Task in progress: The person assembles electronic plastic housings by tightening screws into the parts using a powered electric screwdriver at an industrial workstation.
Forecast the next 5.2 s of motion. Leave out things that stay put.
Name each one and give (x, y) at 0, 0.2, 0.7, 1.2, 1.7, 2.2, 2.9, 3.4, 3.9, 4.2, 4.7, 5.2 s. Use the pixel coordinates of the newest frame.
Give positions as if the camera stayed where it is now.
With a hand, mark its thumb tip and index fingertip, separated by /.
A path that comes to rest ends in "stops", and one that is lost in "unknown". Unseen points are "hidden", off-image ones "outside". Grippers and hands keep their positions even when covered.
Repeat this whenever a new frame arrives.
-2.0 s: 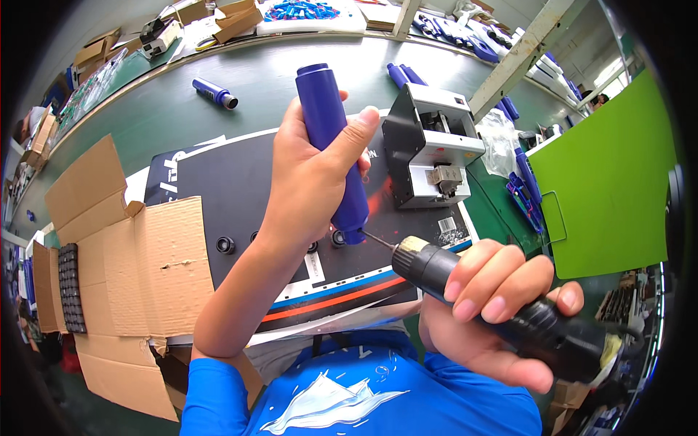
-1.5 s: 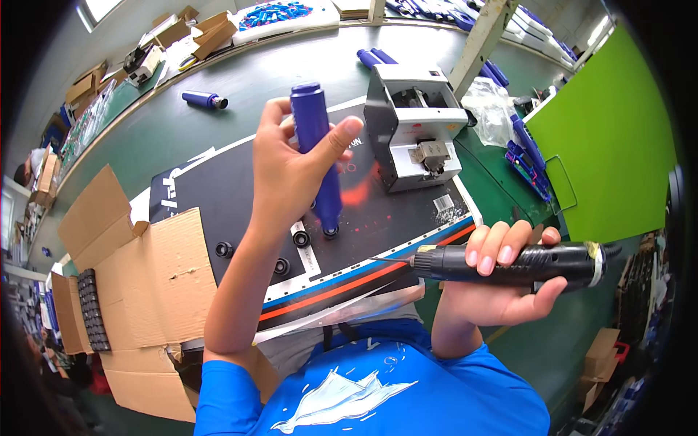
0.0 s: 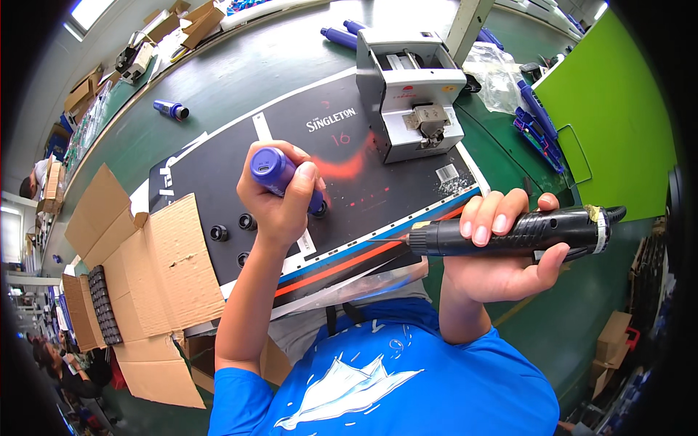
black electric screwdriver: (507, 233) (512, 221) (526, 185) (185, 147) (197, 180) (185, 135) (534, 254) (532, 231) (548, 227) (578, 170) (496, 56) (528, 114)
blue plastic housing: (286, 180) (284, 178) (303, 169) (327, 185) hidden hidden (219, 95) (222, 77) stops
blue plastic housing: (339, 38) (339, 38) (339, 38) (339, 38) (339, 38) (339, 38) (339, 38) (294, 36) (341, 76) (331, 9) (121, 100) (101, 48)
blue plastic housing: (354, 27) (354, 27) (354, 27) (354, 27) (354, 27) (354, 27) (354, 27) (319, 47) (323, 97) (328, 120) stops
black ring cap: (318, 209) (325, 206) hidden hidden hidden hidden (237, 119) (239, 82) stops
left hand: (305, 166)/(296, 156) (301, 164)/(292, 155) (326, 151)/(310, 147) (353, 167)/(331, 161) (358, 175)/(339, 174) (362, 168)/(341, 160) (218, 67)/(214, 77) (291, 74)/(317, 55) (285, 135)/(331, 117) (279, 141)/(307, 106) (109, 106)/(132, 87) (160, 71)/(199, 64)

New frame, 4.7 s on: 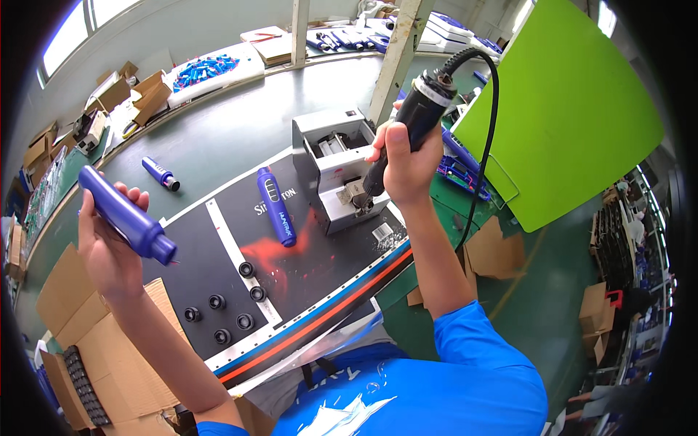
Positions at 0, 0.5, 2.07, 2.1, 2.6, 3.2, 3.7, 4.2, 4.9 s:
black electric screwdriver: (408, 131) (437, 175) (426, 148) (427, 149) (449, 167) (427, 168) (486, 230) (442, 280) (417, 316)
blue plastic housing: (126, 215) (142, 206) (241, 188) (243, 190) (233, 204) (285, 239) (196, 228) stops
left hand: (85, 194)/(103, 176) (132, 168)/(164, 163) (171, 170)/(212, 148) (171, 170)/(212, 148) (179, 173)/(220, 151) (189, 171)/(229, 149) (223, 169)/(235, 170) (235, 175)/(234, 164) (236, 175)/(230, 166)
right hand: (387, 123)/(399, 113) (453, 165)/(438, 141) (404, 136)/(418, 121) (402, 138)/(416, 123) (440, 152)/(448, 136) (400, 152)/(416, 147) (581, 236)/(539, 167) (547, 340)/(524, 230) (477, 408)/(493, 298)

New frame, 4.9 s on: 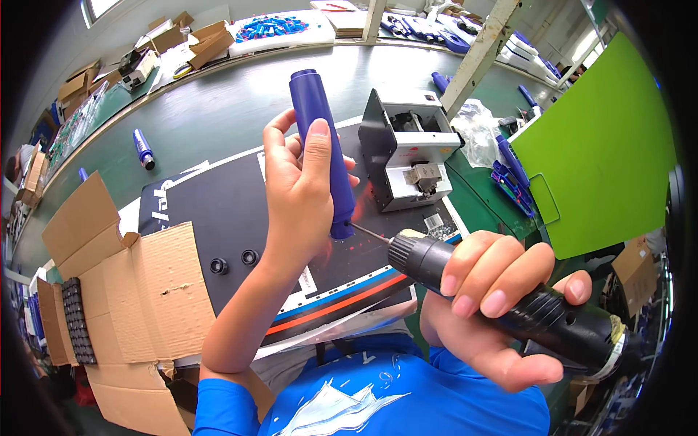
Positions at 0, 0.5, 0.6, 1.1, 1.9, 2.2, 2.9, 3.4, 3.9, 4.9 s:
black electric screwdriver: (507, 300) (507, 293) (498, 292) (507, 305) (410, 277) (385, 266) (423, 262) (426, 260) (346, 122) (214, 212)
blue plastic housing: (323, 155) (329, 156) (330, 158) (317, 150) (334, 184) (337, 220) (271, 223) (283, 231) (274, 233) hidden
left hand: (324, 122)/(309, 115) (329, 125)/(315, 117) (329, 127)/(317, 118) (311, 119)/(307, 113) (320, 176)/(309, 143) (341, 214)/(313, 181) (273, 213)/(254, 196) (296, 229)/(273, 207) (289, 230)/(277, 214) (271, 262)/(273, 241)
right hand: (534, 400)/(583, 288) (540, 390)/(579, 275) (528, 387)/(567, 275) (530, 382)/(570, 297) (382, 293)/(392, 264) (353, 294)/(359, 254) (391, 278)/(403, 248) (389, 274)/(402, 245) (309, 181)/(341, 111) (219, 232)/(206, 223)

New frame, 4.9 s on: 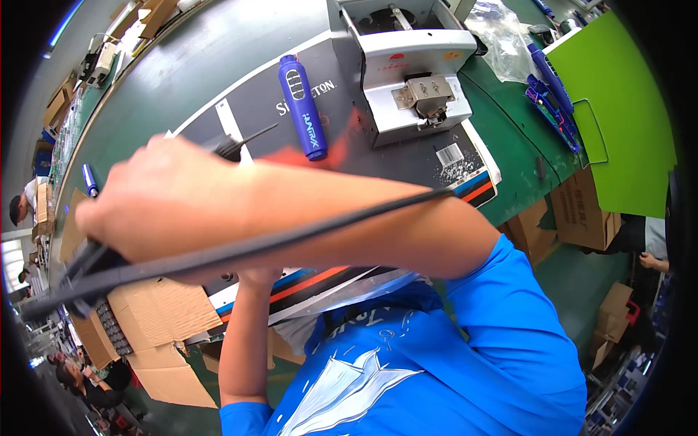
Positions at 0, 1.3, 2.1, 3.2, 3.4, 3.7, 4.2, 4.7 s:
black electric screwdriver: (142, 218) outside (521, 260) (621, 156) (578, 50) (527, 14) (595, 125) (611, 336)
blue plastic housing: hidden (253, 174) (54, 177) stops
blue plastic housing: (302, 108) (302, 108) (302, 108) (104, 127) (94, 134) (95, 132) (137, 110) (217, 107)
black ring cap: hidden (290, 244) (62, 201) stops
left hand: (247, 229)/(248, 203) (272, 138)/(266, 132) (274, 95)/(298, 69) (55, 127)/(109, 54) (44, 136)/(97, 64) (45, 132)/(99, 61) (92, 85)/(150, 42) (152, 72)/(228, 29)
right hand: (151, 239)/(138, 233) outside (510, 258)/(526, 234) (644, 153)/(632, 97) (563, 9)/(562, 5) outside (612, 95)/(599, 69) unknown

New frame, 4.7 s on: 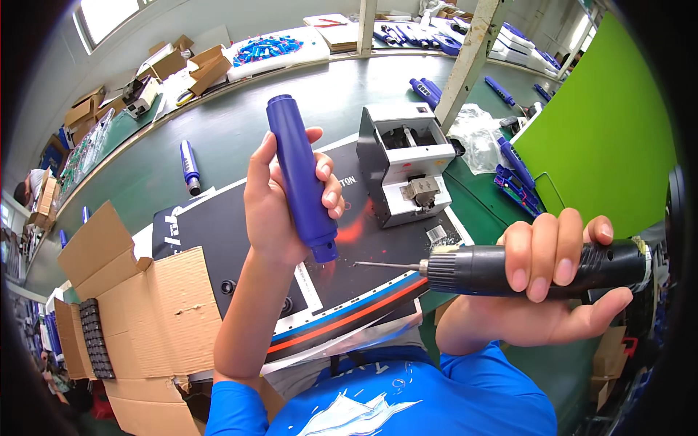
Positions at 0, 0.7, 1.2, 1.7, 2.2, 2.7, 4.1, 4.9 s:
black electric screwdriver: (534, 268) (512, 280) (507, 280) (503, 276) (493, 306) (502, 300) (397, 284) (440, 261)
blue plastic housing: (302, 179) (304, 189) (303, 191) (308, 188) (319, 194) (313, 190) (268, 185) (266, 212)
left hand: (265, 138)/(320, 131) (264, 154)/(316, 136) (267, 157)/(311, 141) (273, 152)/(322, 140) (290, 154)/(331, 154) (282, 149)/(328, 146) (189, 208)/(270, 113) (268, 193)/(249, 180)
right hand: (624, 305)/(606, 225) (594, 350)/(591, 253) (585, 350)/(585, 259) (581, 345)/(580, 250) (525, 412)/(572, 315) (545, 403)/(586, 307) (371, 303)/(376, 237) (411, 278)/(415, 225)

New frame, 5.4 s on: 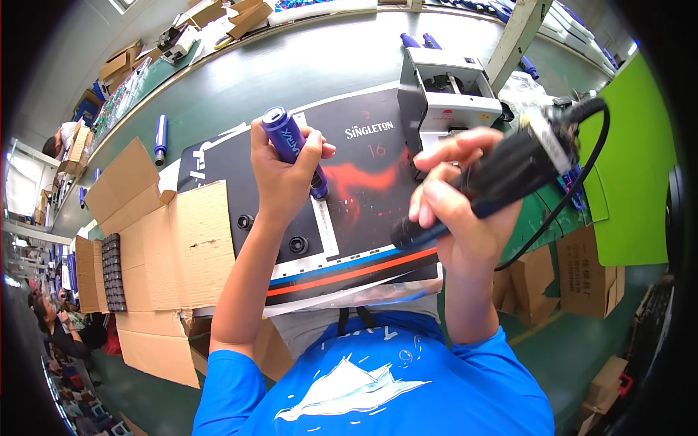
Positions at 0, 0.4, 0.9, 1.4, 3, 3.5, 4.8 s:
black electric screwdriver: (491, 180) (285, 43) (216, 166) (236, 140) (489, 245) (484, 242) (542, 252)
blue plastic housing: (294, 150) (295, 150) (318, 202) hidden (235, 104) stops
blue plastic housing: (410, 41) (410, 41) (410, 41) (410, 41) (410, 41) (480, 68) (244, 57)
black ring cap: (320, 194) hidden hidden hidden (245, 116) stops
left hand: (314, 134)/(294, 125) (326, 144)/(303, 133) (311, 166)/(302, 162) (312, 150)/(308, 153) (412, 64)/(430, 45) (425, 73)/(448, 65) (249, 71)/(245, 38)
right hand: (431, 186)/(459, 137) (267, 74)/(283, 34) (231, 168)/(224, 157) (243, 147)/(238, 134) (484, 233)/(496, 229) (482, 225)/(490, 222) (546, 240)/(554, 228)

